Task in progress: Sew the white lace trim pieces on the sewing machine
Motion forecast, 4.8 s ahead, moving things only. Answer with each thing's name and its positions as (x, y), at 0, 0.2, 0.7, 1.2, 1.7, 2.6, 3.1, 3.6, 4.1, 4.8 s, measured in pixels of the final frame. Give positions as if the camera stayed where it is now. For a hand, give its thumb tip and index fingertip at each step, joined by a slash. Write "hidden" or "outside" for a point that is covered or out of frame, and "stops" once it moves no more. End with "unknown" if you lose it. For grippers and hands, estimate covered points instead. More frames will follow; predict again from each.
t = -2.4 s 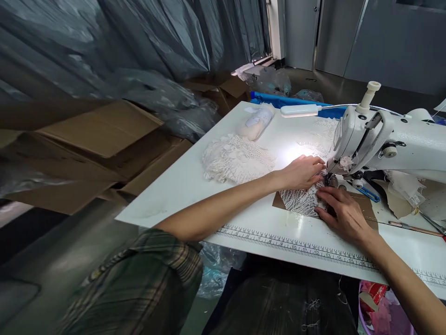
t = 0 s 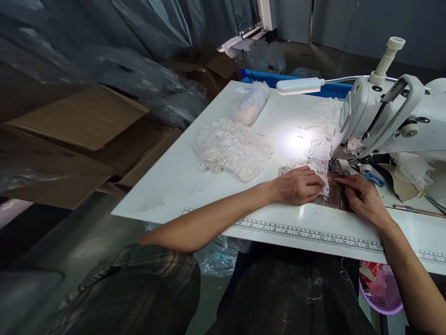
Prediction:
white lace trim piece: (311, 170) (311, 171) (313, 169) (313, 170) (311, 170) (311, 187) (312, 178) (312, 173) (313, 169) (314, 166)
left hand: (319, 192)/(320, 194) (319, 190)/(320, 193) (321, 189)/(323, 190) (322, 190)/(323, 191) (321, 191)/(320, 193) (325, 175)/(321, 173) (323, 178)/(323, 174) (321, 179)/(327, 171) stops
right hand: (347, 187)/(333, 180) (346, 187)/(331, 181) (343, 192)/(328, 188) (334, 200)/(320, 198) (339, 199)/(324, 193) (337, 197)/(322, 192) (337, 192)/(323, 184) stops

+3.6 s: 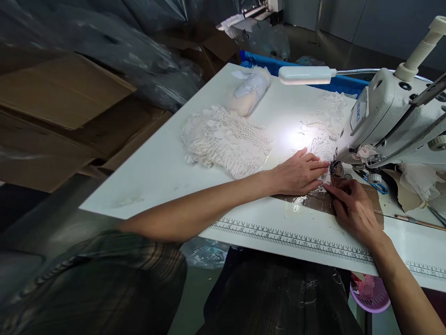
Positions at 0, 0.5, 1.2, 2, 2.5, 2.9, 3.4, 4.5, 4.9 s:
white lace trim piece: (313, 175) (313, 171) (315, 167) (314, 164) (315, 158) (314, 154) (316, 154) (313, 155) (312, 160)
blue thread snips: (376, 185) (376, 185) (376, 185) (376, 185) (376, 185) (376, 185) (376, 185) (379, 189) (353, 182)
left hand: (322, 182)/(328, 174) (322, 181)/(330, 173) (323, 181)/(329, 174) (323, 179)/(327, 177) (329, 176)/(326, 171) (323, 180)/(323, 182) (328, 172)/(327, 175) (322, 171)/(325, 180) (331, 172)/(331, 159)
right hand: (334, 197)/(322, 186) (336, 196)/(323, 186) (336, 195)/(322, 185) (336, 193)/(325, 181) (342, 187)/(333, 174) (344, 187)/(340, 183) (333, 193)/(325, 179) (375, 181)/(370, 183) (354, 180)/(351, 197)

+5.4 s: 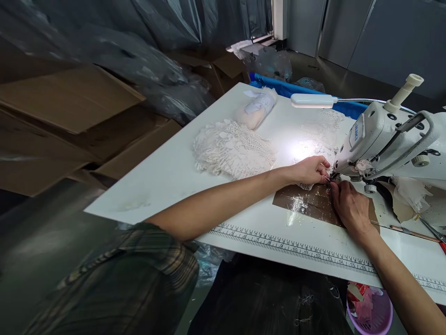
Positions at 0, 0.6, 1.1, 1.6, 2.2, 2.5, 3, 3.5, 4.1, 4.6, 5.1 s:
white lace trim piece: (312, 174) (310, 174) (311, 174) (312, 181) (319, 164) (318, 166) (319, 166) (319, 163) (317, 161) (317, 158) (317, 155)
blue thread snips: (334, 184) (331, 181) (332, 181) (337, 230) (374, 197) stops
left hand: (326, 180)/(331, 171) (324, 180)/(330, 170) (325, 179)/(329, 171) (327, 183)/(331, 176) (324, 184)/(320, 188) (325, 184)/(325, 188) (323, 186)/(325, 187) (324, 189)/(324, 192) (321, 194)/(322, 191) (322, 194)/(326, 185) (324, 191)/(329, 179)
right hand: (332, 183)/(338, 187) (328, 182)/(337, 186) (329, 180)/(336, 183) (341, 225)/(341, 229) (343, 189)/(337, 186) (342, 191)/(336, 186) (336, 195)/(327, 188) (336, 198)/(327, 189) (334, 200)/(327, 188) (351, 185)/(343, 191) (368, 186)/(370, 186)

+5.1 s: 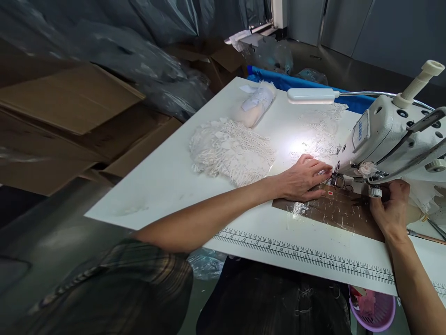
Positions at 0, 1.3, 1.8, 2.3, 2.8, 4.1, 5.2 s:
white lace trim piece: hidden (249, 160) (301, 206) (315, 221) (312, 195) (315, 191) (315, 191)
left hand: (326, 191)/(332, 178) (256, 166)/(252, 171) (298, 182)/(296, 181) (328, 216)/(326, 213) (304, 162)/(312, 162) (325, 199)/(322, 202) (324, 199)/(325, 202)
right hand: (373, 186)/(375, 185) (349, 197)/(346, 190) (353, 194)/(347, 188) (328, 229)/(315, 214) (331, 188)/(335, 197) (344, 194)/(336, 191) (341, 208)/(325, 202)

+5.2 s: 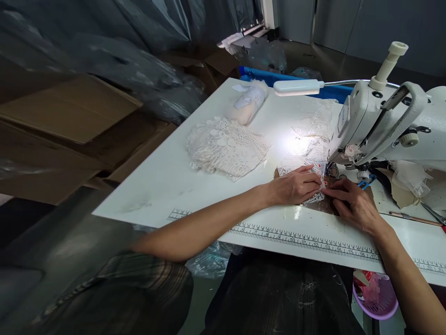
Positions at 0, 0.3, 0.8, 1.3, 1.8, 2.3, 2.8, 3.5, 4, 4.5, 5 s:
white lace trim piece: (309, 181) (310, 183) (309, 182) (309, 179) (309, 178) (309, 176) (309, 174) (309, 172) (308, 169) (309, 167) (310, 164)
left hand: (318, 189)/(320, 192) (318, 185)/(318, 187) (317, 187)/(319, 184) (320, 189)/(322, 183) (320, 188)/(322, 181) (319, 182)/(326, 178) (319, 181)/(325, 175) (319, 180)/(326, 176) (319, 179)/(322, 182) (319, 180)/(324, 177) (320, 176)/(324, 167)
right hand: (335, 196)/(319, 192) (332, 198)/(317, 193) (332, 198)/(317, 193) (331, 197)/(318, 191) (332, 196)/(317, 191) (331, 194)/(318, 186) (331, 193)/(319, 185) (330, 192)/(318, 185) (331, 192)/(320, 185) (331, 190)/(321, 179) (353, 179)/(346, 172)

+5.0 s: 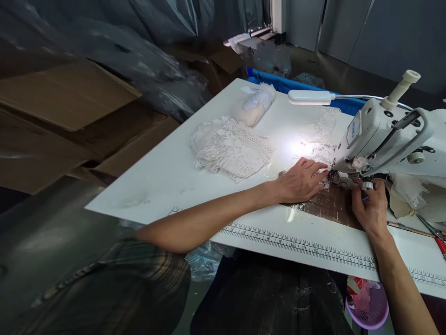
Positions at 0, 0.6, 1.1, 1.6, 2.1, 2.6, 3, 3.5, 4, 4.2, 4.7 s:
blue thread snips: (365, 196) hidden hidden hidden (359, 197) (360, 206) (336, 186) (331, 179) (331, 179) (330, 180) (365, 193)
left hand: (323, 183)/(327, 175) (322, 183)/(323, 183) (325, 177)/(318, 184) (325, 185)/(325, 186) (315, 189)/(317, 194) (327, 186)/(329, 186) (327, 178)/(325, 168) (323, 178)/(328, 167) (326, 179)/(328, 165) (325, 179)/(328, 165) (321, 164)/(320, 164)
right hand: (355, 187)/(348, 180) (353, 189)/(345, 186) (349, 190)/(343, 185) (350, 190)/(343, 186) (366, 194)/(357, 185) (354, 207)/(354, 204) (334, 187)/(339, 193) (329, 179)/(334, 181) (329, 179)/(334, 182) (327, 177)/(333, 180) (361, 192)/(357, 197)

